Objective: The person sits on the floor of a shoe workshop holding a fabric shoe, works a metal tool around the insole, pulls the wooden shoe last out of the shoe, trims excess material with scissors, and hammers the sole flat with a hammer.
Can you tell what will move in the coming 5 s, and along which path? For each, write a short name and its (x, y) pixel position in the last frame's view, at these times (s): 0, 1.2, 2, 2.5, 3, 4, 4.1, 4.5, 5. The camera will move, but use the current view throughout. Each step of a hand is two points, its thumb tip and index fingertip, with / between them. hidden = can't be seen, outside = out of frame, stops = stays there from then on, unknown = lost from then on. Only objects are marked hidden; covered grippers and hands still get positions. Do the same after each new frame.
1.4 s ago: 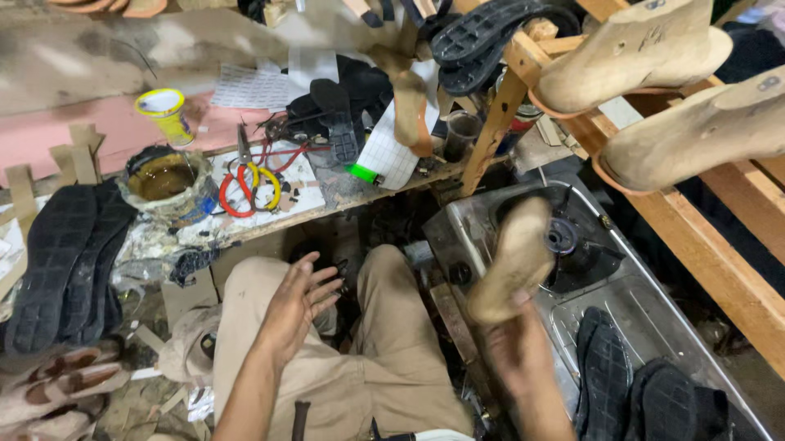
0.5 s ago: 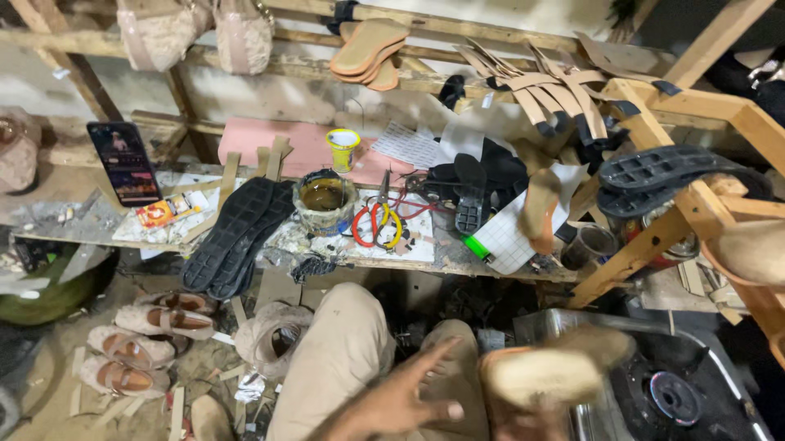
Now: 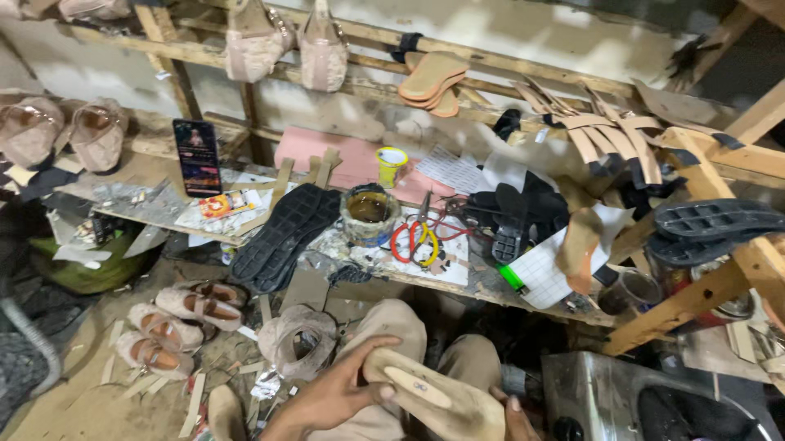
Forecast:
beige fabric shoe upper: hidden (206, 430) outside outside (339, 351) (574, 388) (616, 408) (574, 420) (544, 400)
beige fabric shoe upper: hidden hidden hidden hidden (270, 378) (276, 393) (275, 388) (269, 371) (281, 404)
left hand: (390, 393)/(397, 343) (313, 349)/(291, 319) outside outside (276, 433)/(287, 415) (240, 410)/(231, 396) (230, 410)/(225, 398) (247, 396)/(243, 385) (321, 405)/(323, 375)
right hand: (507, 369)/(479, 372) (481, 396)/(488, 367) (532, 418)/(530, 420) (496, 373)/(497, 347) (373, 398)/(360, 378) (633, 429)/(608, 393) outside/(626, 402) outside/(601, 416) outside/(610, 439)

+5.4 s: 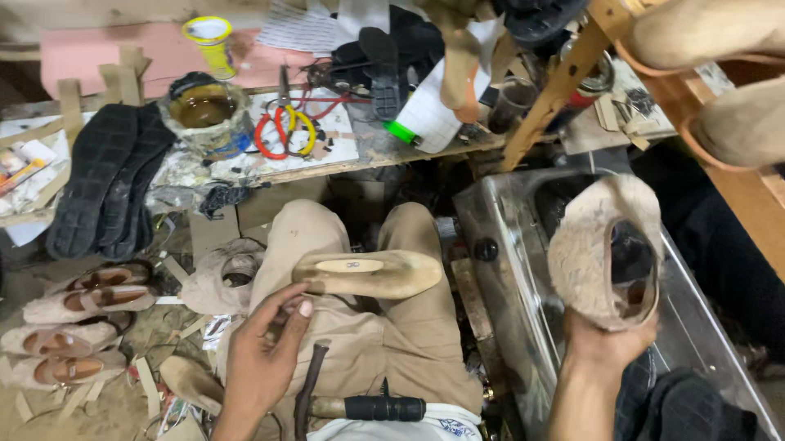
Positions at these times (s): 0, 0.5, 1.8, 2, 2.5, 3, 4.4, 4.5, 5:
wooden shoe last: (368, 274) (368, 274) (368, 274) (368, 274) (380, 270) (334, 229) (327, 233) (321, 228) (340, 226)
beige fabric shoe upper: (606, 251) (493, 230) (396, 263) (397, 267) (394, 268) (353, 228) (339, 225) (332, 221) (344, 217)
left hand: (309, 312)/(307, 286) (382, 306)/(401, 281) (335, 277)/(308, 243) (329, 282)/(320, 246) (321, 282)/(316, 255) (260, 250)/(250, 220) (239, 232)/(246, 220) (264, 222)/(235, 209) (261, 202)/(248, 179)
right hand: (650, 285)/(640, 256) (463, 303)/(453, 294) (450, 260)/(442, 252) (454, 263)/(449, 255) (457, 267)/(453, 267) (436, 220)/(422, 212) (414, 226)/(404, 217) (409, 228)/(398, 218) (410, 235)/(400, 225)

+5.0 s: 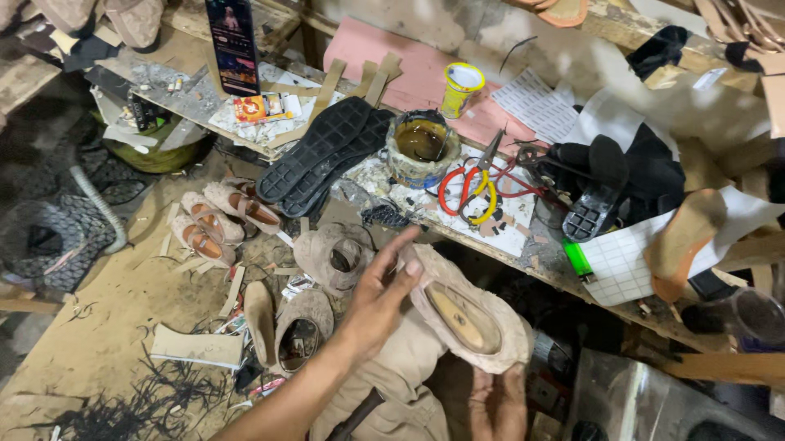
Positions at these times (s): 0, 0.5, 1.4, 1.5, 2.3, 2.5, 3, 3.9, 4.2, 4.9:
wooden shoe last: (461, 316) (455, 306) (467, 303) (467, 301) (481, 309) (482, 313) (470, 303) (486, 401) (429, 438) (412, 283)
beige fabric shoe upper: (470, 310) (470, 312) (474, 304) (473, 301) (481, 306) (484, 308) (480, 305) (517, 334) (416, 353) (420, 271)
left hand: (416, 268)/(417, 235) (396, 270)/(405, 252) (416, 281)/(420, 246) (411, 269)/(415, 233) (483, 291)/(438, 228) (482, 291)/(443, 235) (448, 269)/(423, 229) (454, 434)/(462, 313) (435, 374)/(428, 306) (420, 247)/(410, 183)
right hand: (517, 362)/(512, 339) (543, 360)/(530, 340) (535, 354)/(528, 335) (531, 353)/(525, 333) (518, 367)/(514, 347) (520, 369)/(518, 350) (533, 368)/(530, 345) (589, 344)/(590, 315) (390, 422)/(472, 358) (534, 192)/(541, 164)

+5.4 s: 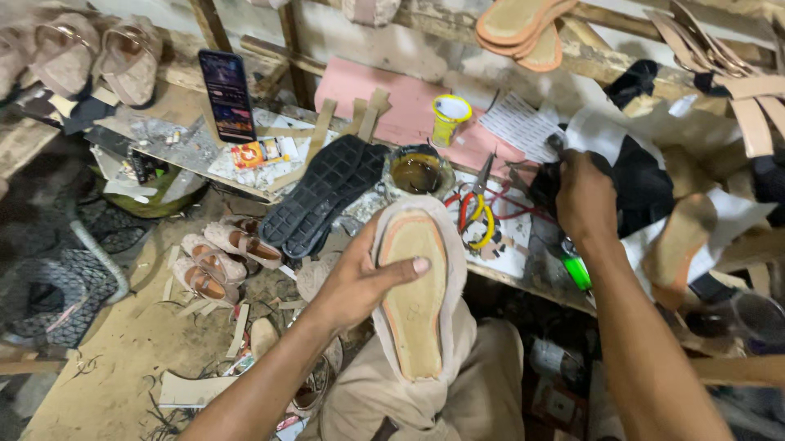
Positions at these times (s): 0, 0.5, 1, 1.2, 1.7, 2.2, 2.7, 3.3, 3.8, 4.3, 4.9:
wooden shoe last: (415, 294) (441, 333) (455, 434) (445, 401) (416, 389) (431, 393) (460, 436) (412, 403) (430, 327) (426, 320) (445, 355)
beige fabric shoe upper: (421, 292) (450, 331) (463, 426) (454, 402) (440, 365) (444, 368) (468, 414) (421, 383) (435, 321) (435, 316) (452, 344)
dark metal pincers: (562, 149) (663, 235) (532, 426) (511, 385) (474, 349) (464, 377) (486, 416) (454, 386) (506, 223) (517, 233) (517, 233)
hammer with black grip: (385, 430) (385, 430) (385, 430) (385, 430) (385, 430) (385, 430) (385, 430) (385, 430) (385, 430) outside (537, 386)
left hand: (423, 267)/(412, 210) (460, 321)/(459, 240) (461, 438)/(488, 397) (448, 410)/(475, 363) (425, 374)/(462, 303) (437, 368)/(447, 316) (452, 417)/(473, 363) (420, 375)/(426, 338) (421, 255)/(423, 240) (429, 262)/(439, 243) (445, 316)/(453, 281)
right hand: (565, 163)/(565, 159) (583, 361)/(607, 309) outside (484, 434)/(516, 433) (463, 401)/(477, 380) (450, 407)/(450, 388) outside (445, 395)/(445, 370) (496, 244)/(517, 218) outside (528, 403)/(498, 373)

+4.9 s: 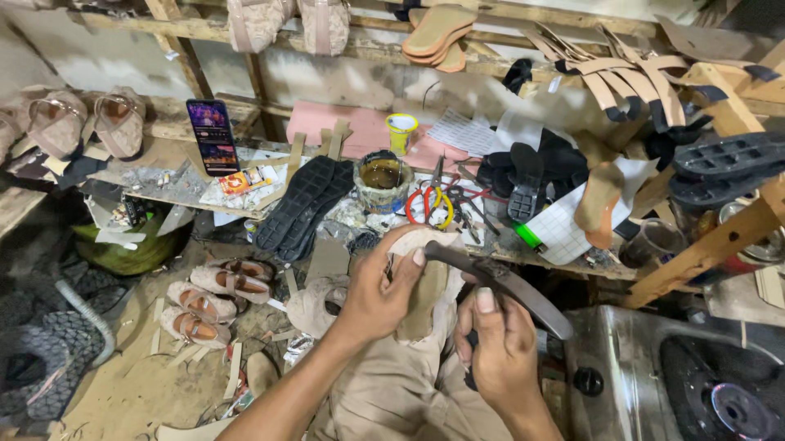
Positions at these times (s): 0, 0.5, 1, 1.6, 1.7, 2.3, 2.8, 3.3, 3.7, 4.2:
wooden shoe last: (423, 292) (411, 286) (403, 287) (413, 286) (415, 291) (459, 306) (428, 348) (425, 420) (422, 437) (423, 432)
beige fabric shoe upper: (427, 282) (415, 277) (403, 275) (408, 278) (411, 284) (433, 306) (413, 323) (427, 387) (428, 397) (428, 399)
hammer with black grip: (493, 292) (494, 310) (461, 293) outside stops
left hand: (417, 258)/(419, 235) (419, 269)/(410, 220) (409, 269)/(397, 221) (389, 253)/(377, 226) (389, 261)/(372, 235) (396, 262)/(382, 230) (400, 286)/(417, 288) (404, 343)/(407, 352) (398, 358)/(388, 369) (402, 359)/(394, 376)
right hand: (487, 301)/(465, 292) (463, 299)/(459, 280) (444, 310)/(444, 298) (465, 339)/(469, 315) (460, 330)/(464, 313) (482, 352)/(470, 332) (472, 369)/(486, 322) (465, 369)/(465, 369) (475, 379)/(470, 378) (462, 383)/(462, 358)

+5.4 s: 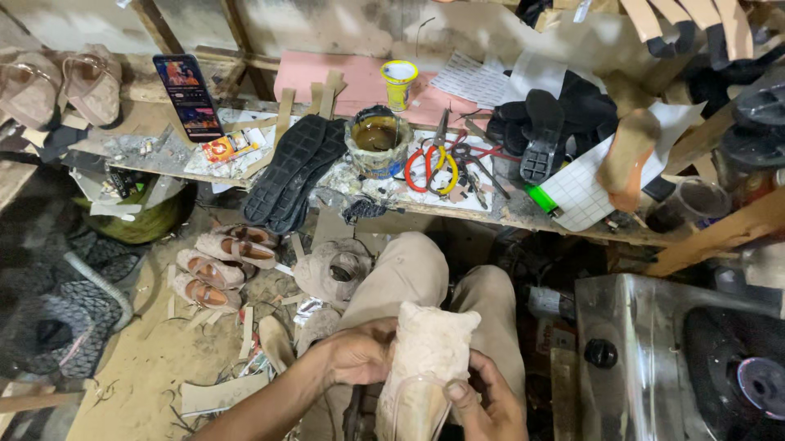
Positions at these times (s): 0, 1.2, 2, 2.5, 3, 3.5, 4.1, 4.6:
wooden shoe last: (420, 407) (434, 254) (411, 266) (389, 279) (454, 280) (448, 275) (425, 255) (458, 288)
beige fabric shoe upper: (427, 367) (438, 252) (408, 272) (392, 282) (435, 257) (431, 266) (422, 249) (462, 282)
hammer with black grip: (353, 414) (386, 409) (554, 329) (426, 378) (420, 385) stops
left hand: (393, 355)/(422, 339) (447, 278)/(411, 234) (405, 269)/(396, 240) (409, 259)/(405, 239) (398, 226)/(431, 224) (405, 239)/(436, 237) (413, 237)/(391, 206) (456, 244)/(463, 213)
right hand: (454, 375)/(454, 354) (395, 440)/(390, 406) (514, 335)/(515, 312) (425, 394)/(423, 353) (462, 342)/(466, 322) (475, 323)/(493, 283) (484, 296)/(481, 278) (522, 333)/(464, 319)

